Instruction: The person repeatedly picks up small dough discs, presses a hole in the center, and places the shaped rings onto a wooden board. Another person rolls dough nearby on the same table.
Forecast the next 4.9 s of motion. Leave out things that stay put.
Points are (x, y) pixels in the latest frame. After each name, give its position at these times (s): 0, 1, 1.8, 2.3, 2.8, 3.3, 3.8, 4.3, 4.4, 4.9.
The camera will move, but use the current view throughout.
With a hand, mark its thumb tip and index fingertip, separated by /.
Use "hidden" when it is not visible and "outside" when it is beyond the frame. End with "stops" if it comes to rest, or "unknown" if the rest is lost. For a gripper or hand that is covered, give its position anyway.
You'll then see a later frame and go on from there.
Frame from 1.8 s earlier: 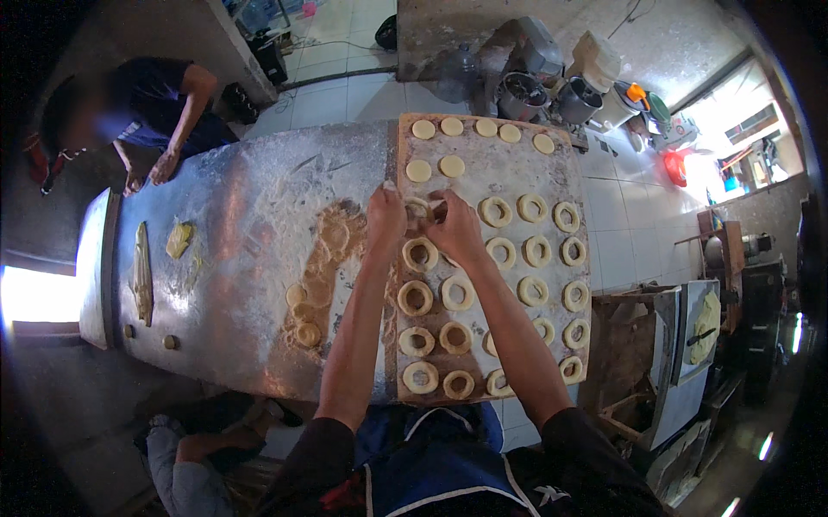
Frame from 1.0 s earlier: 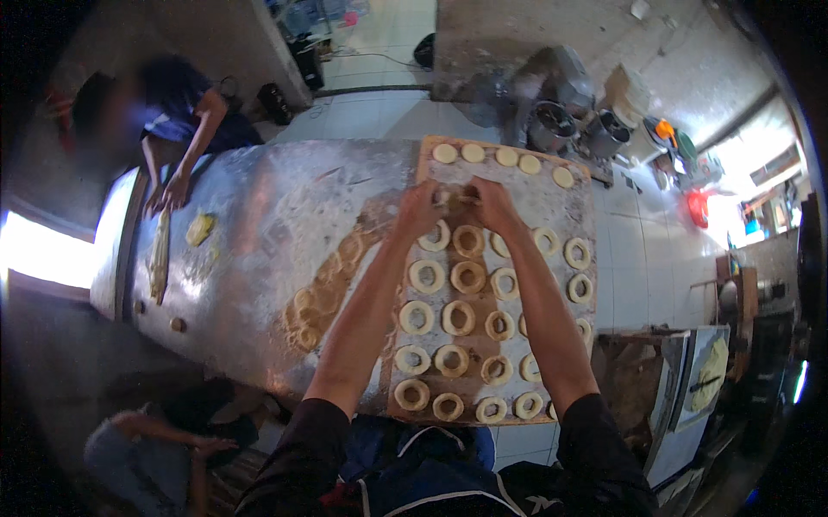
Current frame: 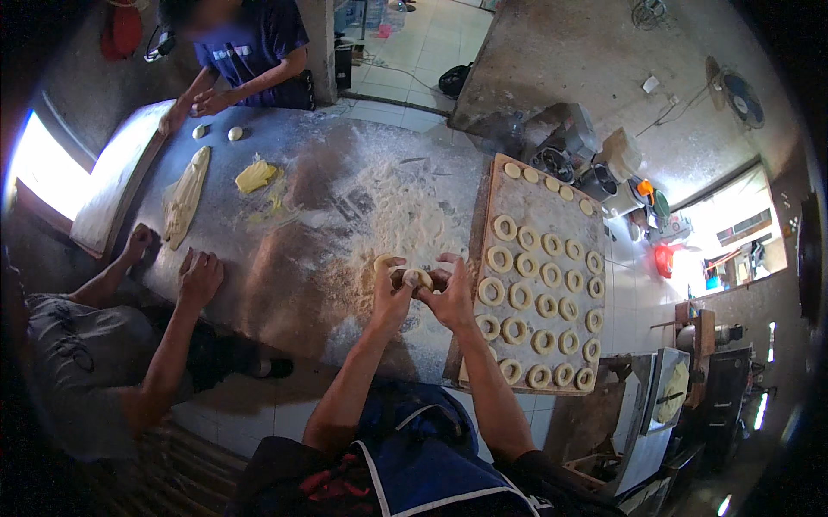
round dough piece: (417, 278) (466, 275) (506, 226) (509, 204) stops
round dough piece: (512, 171) (512, 171) (512, 171) (512, 171) (505, 173) (398, 232) (378, 241) stops
round dough piece: (530, 174) (530, 174) (530, 174) (530, 174) (527, 182) (431, 249) (425, 268) (413, 283) (410, 275) (444, 258)
left hand: (413, 274)/(408, 261) (441, 254)/(454, 266) (497, 207)/(498, 221) (492, 192)/(488, 185) (500, 175)/(500, 160) (407, 228)/(405, 219) (420, 268)/(418, 261) (406, 293)/(403, 265) (398, 279)/(396, 259) (423, 239)/(436, 247)
right hand: (422, 288)/(434, 265) (478, 262)/(466, 272) (508, 219)/(505, 230) (519, 197)/(527, 182) (525, 185)/(526, 174) (441, 249)/(440, 242) (423, 269)/(439, 247) (424, 264)/(423, 265) (428, 256)/(423, 277) (449, 246)/(441, 273)

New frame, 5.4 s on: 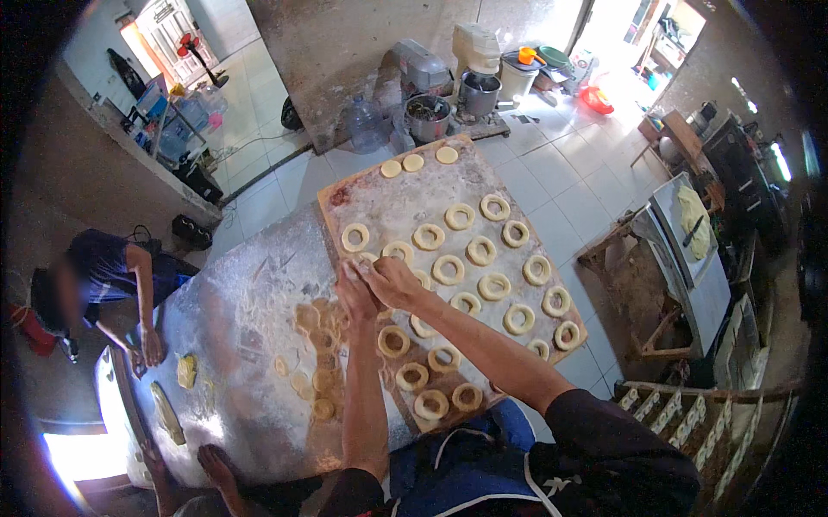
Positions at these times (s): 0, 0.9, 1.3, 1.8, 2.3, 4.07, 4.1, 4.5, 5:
round dough piece: (364, 269) (385, 221) stops
round dough piece: (391, 168) (391, 168) (375, 196) (318, 343) (317, 375) (407, 252) (407, 250) (417, 197) (417, 205)
left hand: (341, 262)/(353, 266) (377, 220)/(370, 212) (339, 289)/(332, 283) (311, 371)/(303, 366) (318, 381)/(302, 362) (388, 243)/(395, 247) (391, 241)/(397, 244) (396, 189)/(388, 194) (399, 213)/(387, 202)
right hand: (358, 263)/(381, 279) (389, 185)/(384, 170) (372, 207)/(371, 194) (324, 340)/(323, 328) (316, 355)/(311, 345) (405, 238)/(420, 255) (408, 232)/(422, 252) (425, 200)/(432, 186) (414, 174)/(409, 164)

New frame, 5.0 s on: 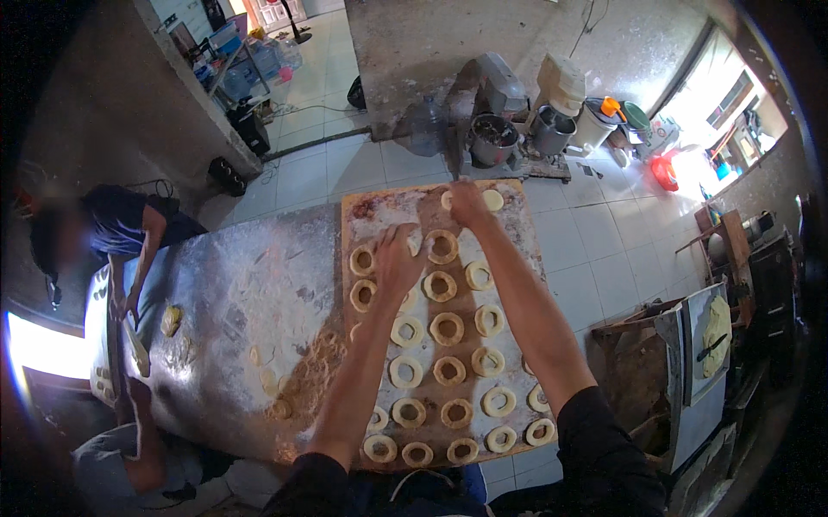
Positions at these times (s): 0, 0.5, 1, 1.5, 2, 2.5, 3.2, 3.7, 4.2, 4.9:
round dough piece: (452, 200) (309, 334) (287, 379) (267, 395) (287, 379) (339, 347) (470, 264) (480, 237) stops
round dough piece: (492, 200) (492, 200) (492, 200) (492, 200) (492, 200) (492, 200) (492, 200) (492, 200) (476, 208) (283, 383)
left hand: (419, 249)/(410, 233) (285, 401)/(281, 397) (283, 389)/(283, 375) (273, 400)/(262, 381) (274, 367)/(287, 360) (317, 331)/(333, 338) (444, 245)/(449, 244) (470, 221)/(460, 209) (341, 337)/(337, 329) (281, 391)/(276, 381)
right hand: (452, 207)/(451, 194) (316, 333)/(320, 326) (299, 379)/(304, 362) (272, 393)/(271, 376) (282, 362)/(301, 380) (330, 342)/(346, 356) (474, 249)/(475, 268) (497, 214)/(504, 202) (468, 215)/(473, 207) (295, 378)/(297, 365)

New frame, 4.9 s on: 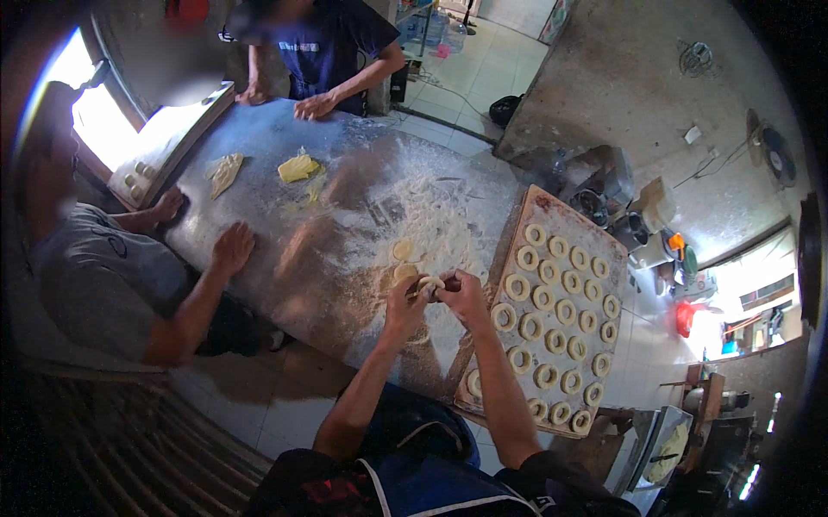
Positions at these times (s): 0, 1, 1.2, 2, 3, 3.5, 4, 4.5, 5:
round dough piece: (430, 286) (460, 285) (484, 284) (614, 276) stops
round dough piece: (399, 309) (399, 309) (399, 309) (399, 309) (399, 309) (411, 313) (401, 318) (435, 305) (506, 259)
left hand: (426, 291)/(424, 281) (437, 265)/(448, 272) (468, 264)/(477, 274) (610, 262)/(608, 263) (452, 316)/(444, 301) (405, 318)/(402, 306) (397, 313)/(394, 297) (430, 294)/(435, 284) (492, 236)/(499, 248)
right hand: (434, 288)/(440, 279) (481, 269)/(462, 289) (509, 268)/(490, 281) (623, 271)/(617, 281) (531, 331)/(533, 318) (418, 325)/(419, 312) (405, 324)/(414, 296) (456, 291)/(443, 304) (523, 249)/(511, 268)

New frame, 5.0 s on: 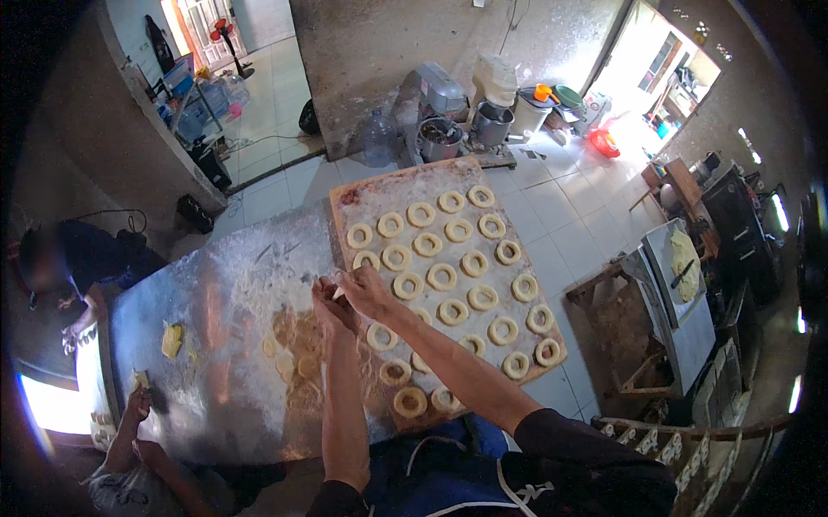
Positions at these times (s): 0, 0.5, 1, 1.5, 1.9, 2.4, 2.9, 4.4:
round dough piece: (269, 346) (269, 346) (269, 346) (269, 346) (271, 353) (275, 377) (289, 378) (382, 221)
round dough piece: (338, 291) (352, 221) (352, 206) stops
left hand: (314, 281)/(329, 284) (331, 212)/(344, 210) (333, 197)/(322, 199) (325, 241)/(315, 235) (278, 350)/(266, 342) (278, 380)/(278, 369) (286, 382)/(279, 370) (364, 212)/(377, 218)
right hand: (338, 276)/(350, 293) (354, 204)/(364, 223) (355, 200)/(365, 187) (386, 263)/(383, 249) (341, 353)/(335, 342) (285, 377)/(279, 355) (297, 345)/(304, 360) (383, 209)/(395, 226)

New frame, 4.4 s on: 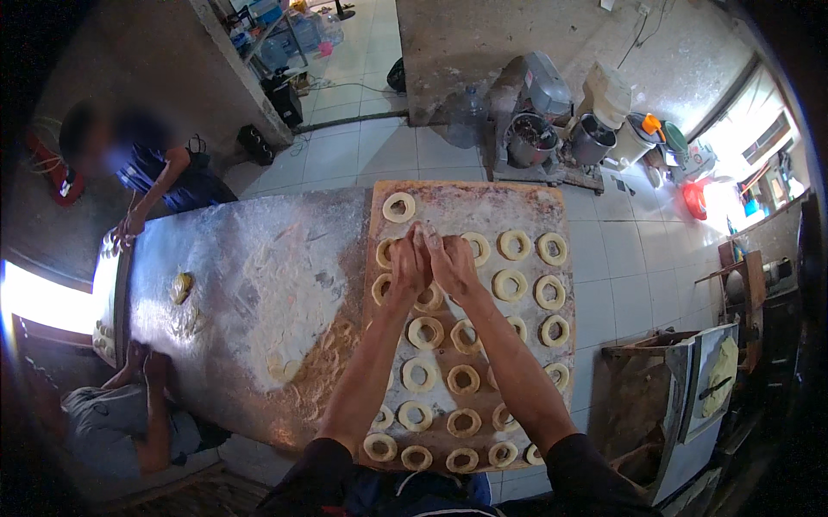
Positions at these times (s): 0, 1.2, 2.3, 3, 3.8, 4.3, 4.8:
round dough piece: (422, 246) (437, 212) stops
round dough piece: hidden (279, 374) (272, 406) (323, 347) (446, 248) (477, 209) (466, 212)
left hand: (406, 225)/(420, 234) (286, 384)/(278, 372) (269, 409)/(264, 382) (314, 324)/(326, 337) (421, 225)/(433, 224) (447, 185)/(439, 170) (270, 390)/(261, 381)
right hand: (426, 234)/(436, 256) (398, 335)/(397, 322) (274, 413)/(274, 382) (326, 334)/(341, 350) (449, 234)/(463, 255) (488, 211)/(499, 191) (470, 273)/(471, 250)

